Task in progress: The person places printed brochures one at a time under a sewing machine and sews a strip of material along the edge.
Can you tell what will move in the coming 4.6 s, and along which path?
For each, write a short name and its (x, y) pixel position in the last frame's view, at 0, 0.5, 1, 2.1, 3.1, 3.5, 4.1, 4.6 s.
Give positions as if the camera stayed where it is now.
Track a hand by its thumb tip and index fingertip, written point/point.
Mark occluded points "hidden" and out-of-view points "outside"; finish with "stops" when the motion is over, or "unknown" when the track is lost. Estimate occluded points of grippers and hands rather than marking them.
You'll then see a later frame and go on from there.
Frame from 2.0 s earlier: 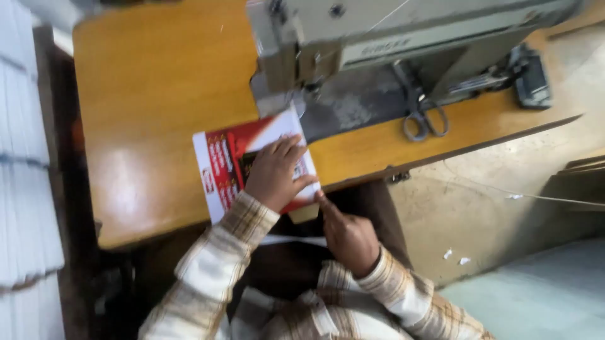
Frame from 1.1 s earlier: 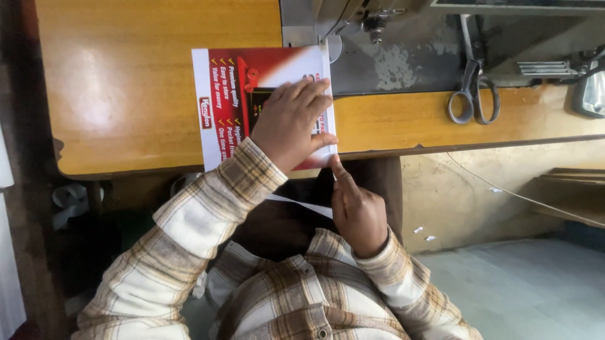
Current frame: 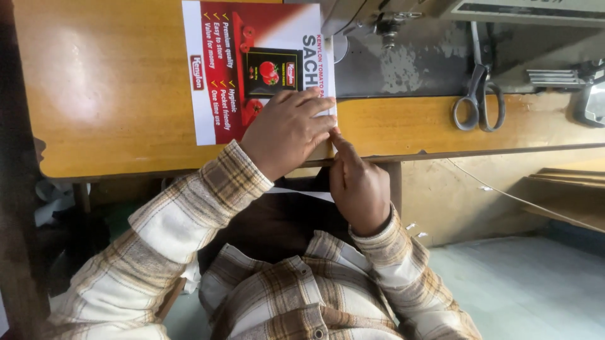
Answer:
red tomato sachet brochure: (258, 73) (259, 49) (257, 19) (251, 10) stops
blue and yellow Zesta brochure: hidden hidden hidden hidden outside outside (264, 153) (265, 152)
white fabric strip: (334, 123) (333, 104) (330, 79) (331, 112) (336, 129) (338, 132) (338, 151) (334, 156)
left hand: (331, 137)/(332, 124) (329, 115)/(331, 105) (326, 84)/(322, 83) (346, 161)/(341, 153) outside outside (344, 208)/(337, 195) (326, 142)/(322, 116)
right hand: (339, 159)/(332, 132) (336, 137)/(328, 112) (339, 110)/(330, 89) (341, 194)/(339, 164) (337, 193)/(342, 166) (341, 195)/(344, 166) (347, 185)/(340, 155) (346, 187)/(338, 157)

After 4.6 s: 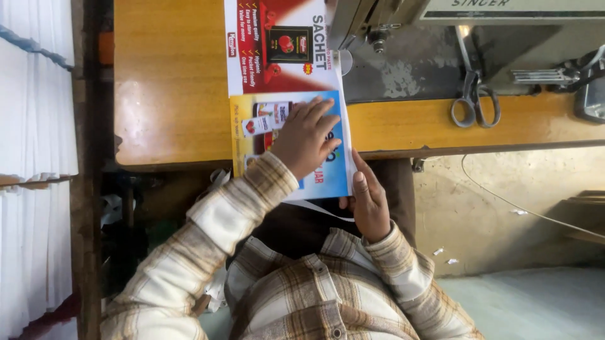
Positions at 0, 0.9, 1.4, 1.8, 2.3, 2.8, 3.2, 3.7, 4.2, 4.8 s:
blue and yellow Zesta brochure: (290, 146) (289, 159) (287, 148) (286, 143) (282, 136) (282, 126) (282, 118) (284, 110) (286, 109) (296, 110)
white fabric strip: (348, 146) (346, 144) (345, 127) (342, 117) (341, 112) (340, 105) (339, 95) (342, 114) (347, 139) (351, 148)
left hand: (341, 138)/(338, 117) (349, 137)/(347, 115) (355, 142)/(343, 113) (351, 138)/(340, 105) (351, 126)/(340, 96) (350, 120)/(340, 87) (348, 108)/(338, 80) (345, 99)/(338, 76) (348, 121)/(344, 94) (353, 127)/(349, 99)
right hand: (360, 172)/(352, 149) (350, 181)/(346, 154) (350, 173)/(346, 146) (348, 168)/(343, 141) (347, 157)/(342, 131) (343, 147)/(340, 122) (344, 136)/(339, 114) (348, 144)/(345, 120) (361, 176)/(360, 152) outside

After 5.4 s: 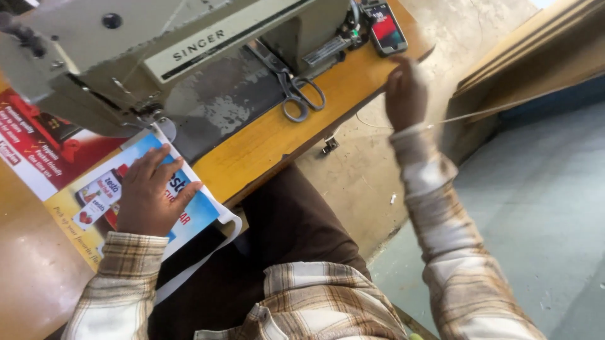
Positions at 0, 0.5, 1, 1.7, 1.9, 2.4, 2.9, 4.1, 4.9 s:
blue and yellow Zesta brochure: (132, 203) (130, 203) (121, 200) (101, 212) (98, 214) (95, 209) (98, 194) (98, 201) (86, 209)
white fabric strip: (214, 203) (211, 203) (206, 191) (198, 193) (193, 190) (192, 189) (197, 182) (203, 196) (219, 219)
left hand: (199, 186)/(181, 164) (196, 185)/(179, 164) (196, 179)/(177, 157) (195, 179)/(173, 165) (202, 189)/(182, 175) (202, 193)/(184, 175) (209, 196)/(207, 185) (198, 201)/(198, 200) (205, 205)/(204, 198)
right hand: (398, 75)/(389, 62) (229, 235)/(226, 193) (225, 225)/(216, 199) (229, 222)/(205, 205) (223, 223)/(201, 207) (222, 218)/(200, 204) (219, 212)/(200, 195) (215, 208)/(212, 193) (247, 250)/(234, 233)

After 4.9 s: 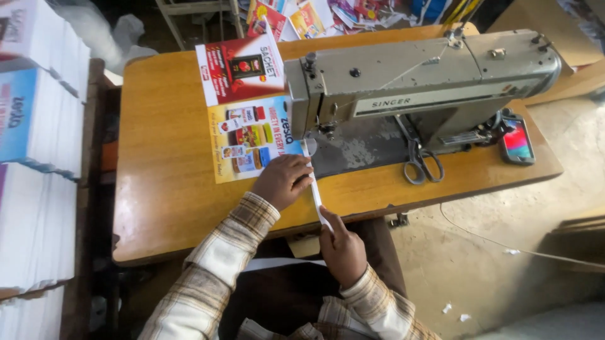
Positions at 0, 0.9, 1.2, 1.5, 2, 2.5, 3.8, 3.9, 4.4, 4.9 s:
purple and orange Kadogo brochure: hidden outside outside outside outside outside outside outside outside (96, 192)
white fabric strip: (316, 194) (314, 194) (314, 196) (316, 202) (319, 208) (317, 204) (317, 203) (314, 197) (310, 194) (313, 199)
left hand: (311, 179)/(312, 174) (307, 178)/(309, 172) (308, 178)/(307, 175) (320, 190)/(310, 178) (318, 205)/(318, 199) (326, 207)/(314, 191) (314, 191)/(309, 176) (301, 191)/(297, 175) (14, 246)/outside (124, 218)/(130, 208)
right hand: (326, 228)/(321, 210) (325, 227)/(321, 210) (325, 229)/(320, 210) (326, 237)/(317, 214) stops

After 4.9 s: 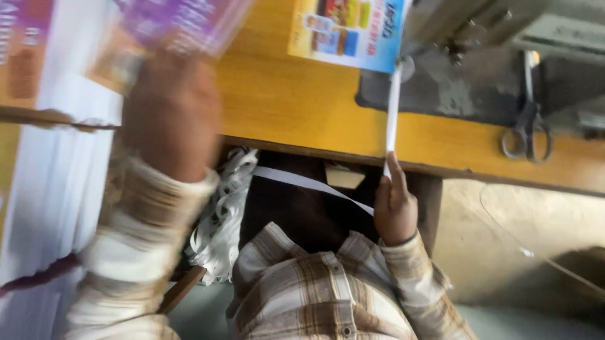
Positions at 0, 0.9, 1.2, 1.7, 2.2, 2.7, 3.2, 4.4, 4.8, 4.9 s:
purple and orange Kadogo brochure: (170, 28) (335, 127) (338, 128) (338, 126) (339, 127) (338, 123) (339, 115) (344, 84) (344, 76) (344, 77)
left hand: (196, 74)/(204, 65) (391, 169)/(378, 150) (406, 168)/(385, 152) (382, 131)/(379, 124) (385, 128)/(397, 103) (402, 143)/(393, 112) (402, 138)/(393, 105) (396, 152)/(392, 126) (393, 142)/(391, 123) (392, 143)/(391, 127)
right hand: (387, 182)/(392, 158) (400, 176)/(397, 152) (401, 177)/(392, 155) (390, 180)/(396, 156) (387, 180)/(394, 158) (388, 175)/(388, 154) (389, 167)/(390, 145) (389, 179)/(389, 153) (389, 172)/(391, 146) (388, 171)/(390, 144)

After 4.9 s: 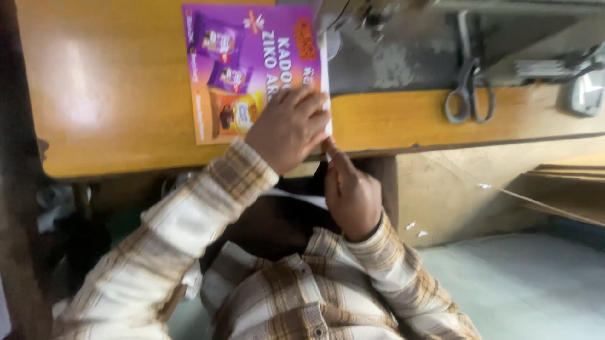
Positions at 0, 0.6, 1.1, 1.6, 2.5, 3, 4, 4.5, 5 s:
purple and orange Kadogo brochure: (255, 74) (259, 59) (254, 41) (252, 23) (252, 8) (259, 17) (241, 34) stops
white fabric strip: (329, 123) (330, 104) (327, 91) (327, 81) (330, 91) (338, 139) (338, 123) (331, 135) (330, 138)
left hand: (331, 135)/(327, 116) (328, 128)/(331, 115) (325, 111)/(329, 99) (323, 96)/(325, 84) (327, 96)/(331, 81) (340, 125)/(332, 101) outside unknown
right hand: (333, 169)/(328, 139) (331, 152)/(326, 125) (332, 132)/(326, 109) (332, 113)/(323, 97) (331, 115)/(329, 101) (347, 187)/(347, 159) (342, 180)/(346, 155) (336, 183)/(334, 156) (335, 185)/(333, 155)

